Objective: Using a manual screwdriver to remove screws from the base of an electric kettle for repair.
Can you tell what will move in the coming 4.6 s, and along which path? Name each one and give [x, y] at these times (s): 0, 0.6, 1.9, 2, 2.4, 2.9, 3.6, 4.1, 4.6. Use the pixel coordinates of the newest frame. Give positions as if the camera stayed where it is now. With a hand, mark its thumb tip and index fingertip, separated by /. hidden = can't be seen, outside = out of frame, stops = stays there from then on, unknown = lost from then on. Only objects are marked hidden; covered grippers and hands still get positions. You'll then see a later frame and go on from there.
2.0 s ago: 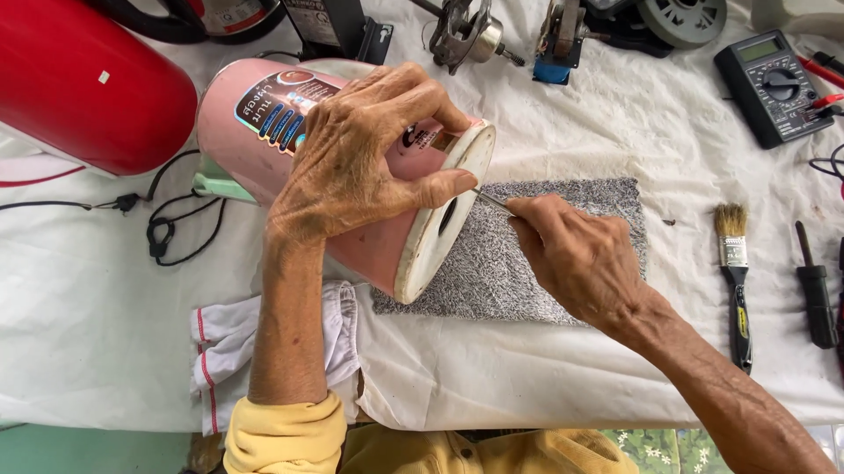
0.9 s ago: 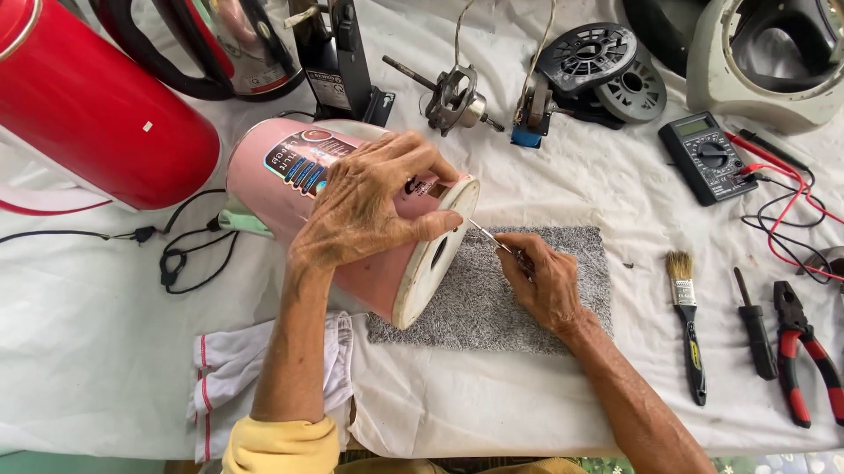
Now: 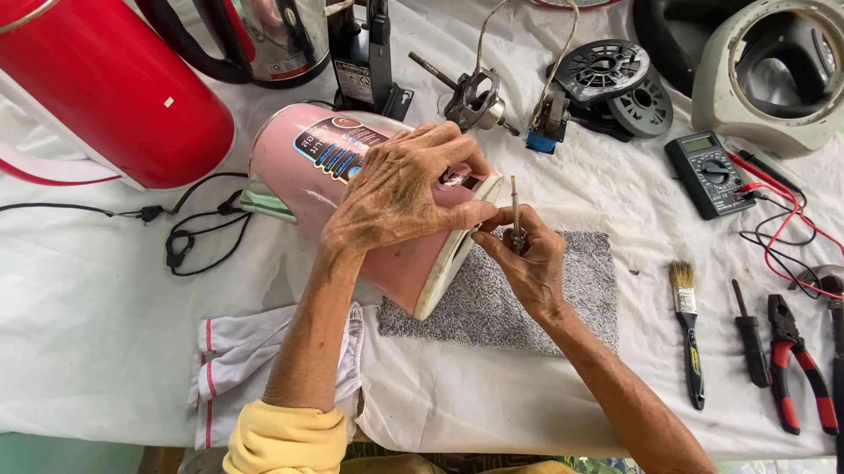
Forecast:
left hand: [490, 211]/[477, 181] [484, 172]/[478, 178] [469, 156]/[456, 173] [470, 158]/[454, 177] [478, 155]/[465, 175] [483, 174]/[468, 192] [479, 176]/[460, 192] stops
right hand: [477, 234]/[490, 226] [514, 230]/[526, 225] [517, 233]/[524, 227] [517, 234]/[524, 228] [513, 237]/[521, 229] stops

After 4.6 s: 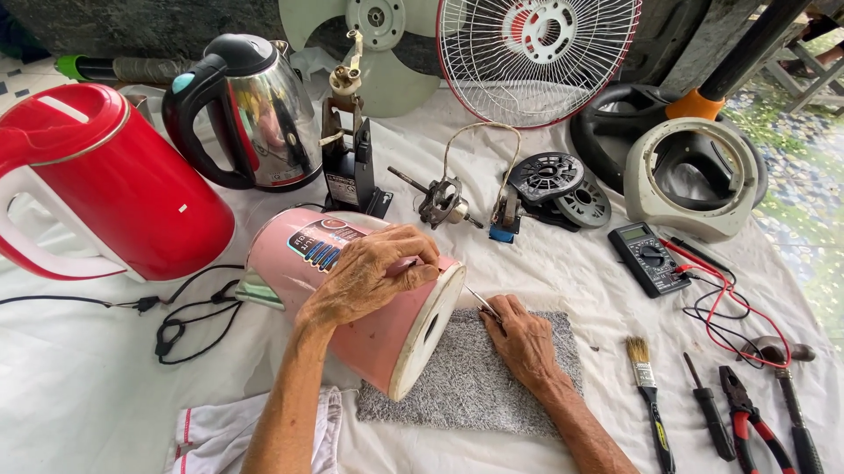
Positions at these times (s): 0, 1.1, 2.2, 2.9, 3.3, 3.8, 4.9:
small clear-handled screwdriver: [488, 307] [488, 305] [487, 305] [484, 309] [459, 334] [457, 331] [480, 348]
right hand: [483, 315]/[487, 310] [485, 314]/[489, 308] [486, 311]/[489, 309] [458, 320]/[464, 316] [438, 349]/[450, 346] [432, 345]/[437, 335] [479, 359]/[476, 339]

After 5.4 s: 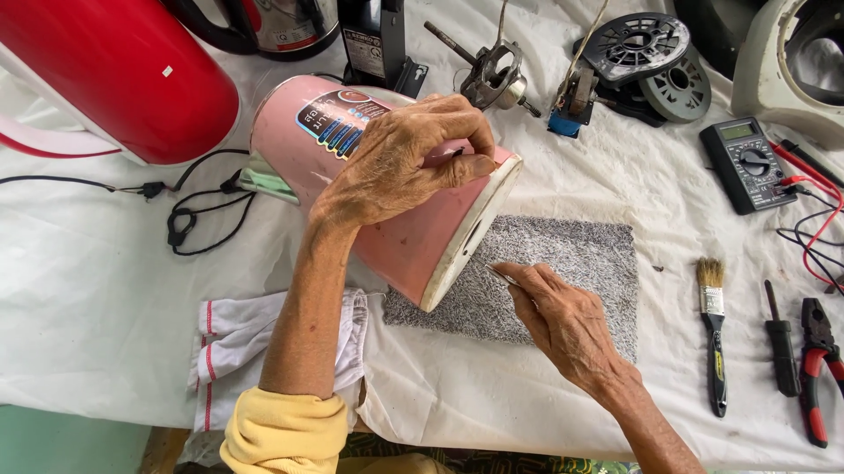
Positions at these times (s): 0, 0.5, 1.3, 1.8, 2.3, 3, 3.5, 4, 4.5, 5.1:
small clear-handled screwdriver: [512, 282] [507, 279] [507, 276] [499, 269] [505, 276] [515, 285] [510, 277] [508, 281] [511, 281] [515, 286]
left hand: [494, 155]/[480, 161] [489, 156]/[480, 160] [489, 156]/[480, 159] [493, 157]/[478, 160] [484, 157]/[475, 164] [490, 165]/[479, 165] [487, 162]/[479, 163] [486, 168]/[476, 168] stops
right hand: [515, 289]/[497, 268] [512, 288]/[494, 267] [515, 282]/[498, 265] [520, 285]/[501, 263] [505, 286]/[504, 272] [521, 300]/[512, 280] stops

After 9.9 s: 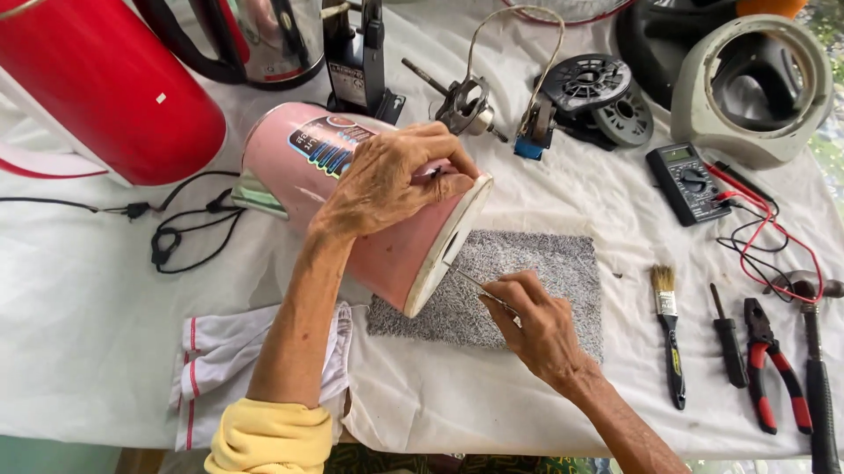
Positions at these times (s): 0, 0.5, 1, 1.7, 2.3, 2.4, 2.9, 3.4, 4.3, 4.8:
small clear-handled screwdriver: [492, 295] [486, 296] [484, 291] [483, 291] [499, 276] [509, 246] [513, 224] [509, 231] stops
left hand: [472, 179]/[468, 180] [474, 177]/[461, 183] [469, 177]/[458, 181] [473, 173]/[460, 178] [466, 175]/[467, 176] [475, 178]/[469, 177] [471, 157]/[462, 175] [467, 164]/[459, 182] [466, 181]/[457, 186] [464, 178]/[454, 183]
right hand: [491, 299]/[486, 289] [479, 315]/[485, 293] [485, 300]/[484, 294] [481, 305]/[478, 288] [498, 290]/[497, 275] [512, 263]/[515, 248] [510, 228]/[512, 217] [507, 237]/[507, 224] [503, 245]/[506, 226] [503, 244]/[504, 226]

